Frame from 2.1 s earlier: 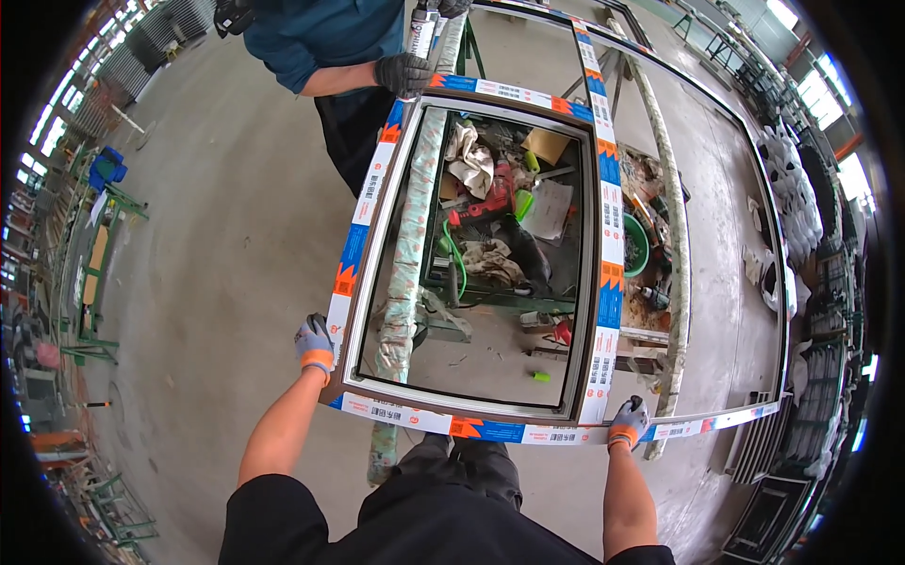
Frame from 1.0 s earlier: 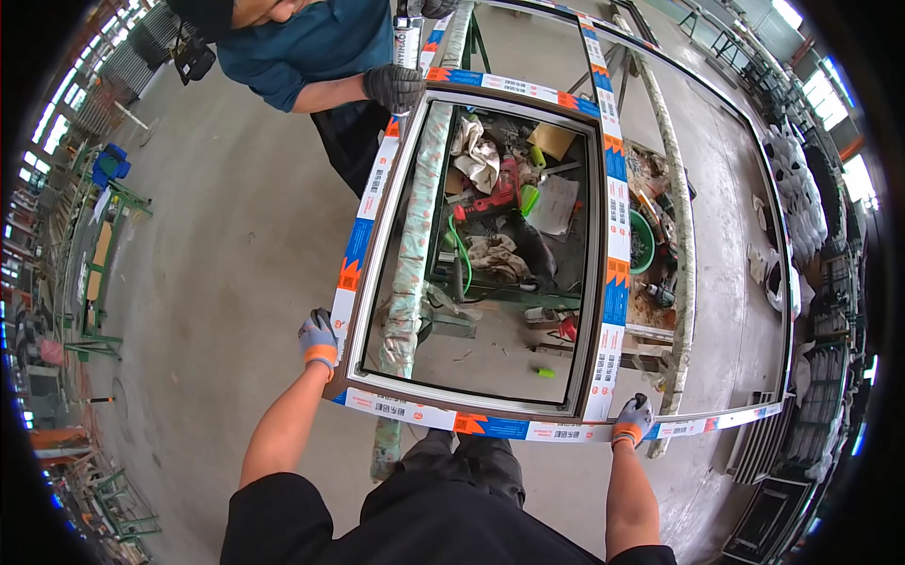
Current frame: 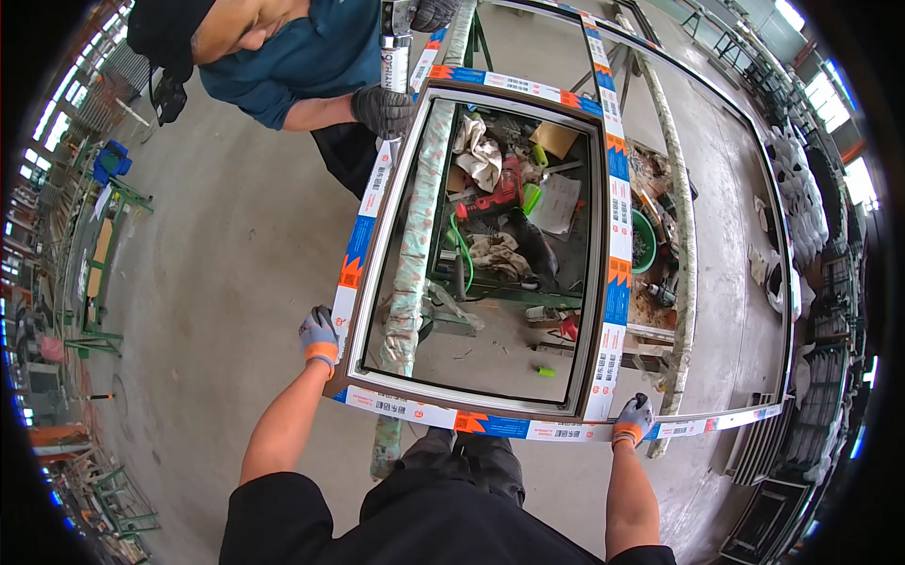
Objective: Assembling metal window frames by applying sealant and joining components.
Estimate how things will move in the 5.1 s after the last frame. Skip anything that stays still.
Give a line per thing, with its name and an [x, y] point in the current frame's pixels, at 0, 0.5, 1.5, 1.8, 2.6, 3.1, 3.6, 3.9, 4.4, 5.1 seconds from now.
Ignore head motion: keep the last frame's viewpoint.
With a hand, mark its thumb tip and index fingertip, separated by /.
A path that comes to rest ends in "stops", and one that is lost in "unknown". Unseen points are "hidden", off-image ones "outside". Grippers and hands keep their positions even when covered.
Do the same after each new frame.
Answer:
stained off-white rag: [496, 254] [496, 254] [496, 254] [496, 254] [496, 254] [496, 254] [497, 250] [496, 236] [565, 284] [467, 434]
left hand: [323, 307]/[322, 316] [322, 308]/[319, 317] [323, 315]/[316, 319] [319, 315]/[314, 321] [318, 321]/[310, 324] [317, 317]/[312, 322] [322, 316]/[320, 322] [322, 312]/[319, 319] [320, 305]/[320, 314] [479, 452]/[468, 406]
right hand: [636, 401]/[639, 399] [637, 400]/[639, 397] [638, 403]/[641, 399] [637, 403]/[640, 400] [636, 404]/[639, 399] [639, 354]/[644, 345] [504, 270]/[512, 262] [524, 242]/[526, 234] [614, 342]/[619, 316] [495, 463]/[491, 443]

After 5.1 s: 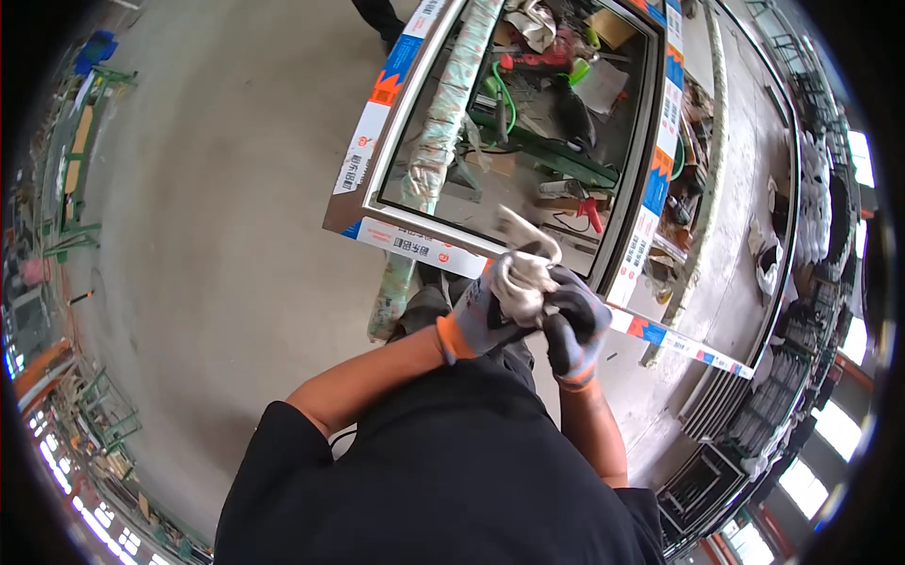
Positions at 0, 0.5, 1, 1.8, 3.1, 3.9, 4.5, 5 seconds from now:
stained off-white rag: [525, 278] [419, 243] [526, 274] [524, 273] [477, 237] [518, 262] [446, 240] [599, 276]
left hand: [524, 307]/[519, 248] [430, 268]/[450, 232] [539, 294]/[554, 264] [537, 284]/[537, 258] [492, 256]/[486, 235] [535, 282]/[538, 254] [461, 265]/[473, 236] [606, 280]/[618, 266]
right hand: [549, 320]/[548, 294] [644, 305]/[647, 303] [636, 304]/[636, 302] stops

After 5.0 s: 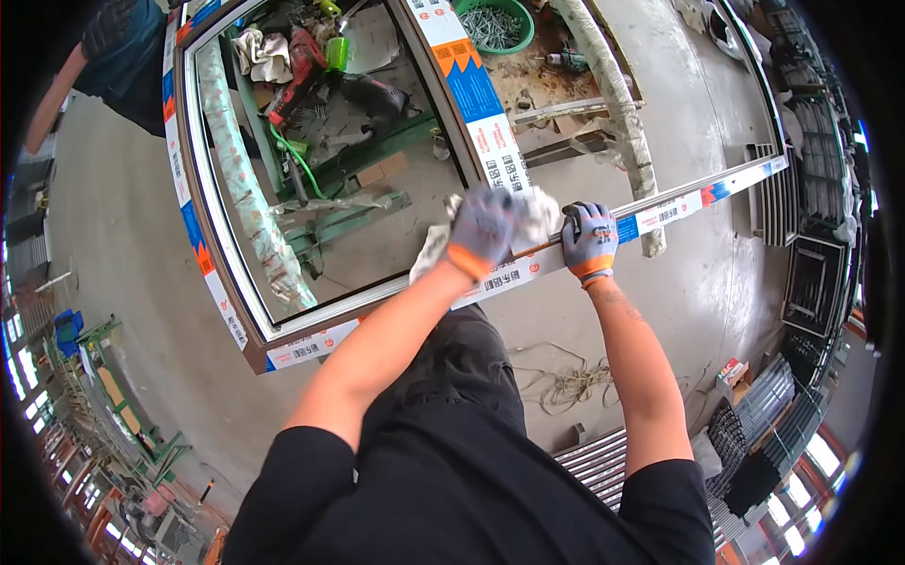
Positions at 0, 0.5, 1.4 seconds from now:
stained off-white rag: [495, 226] [492, 136] [475, 251]
left hand: [511, 221]/[511, 196] [493, 146]/[485, 121] [501, 271]/[501, 255]

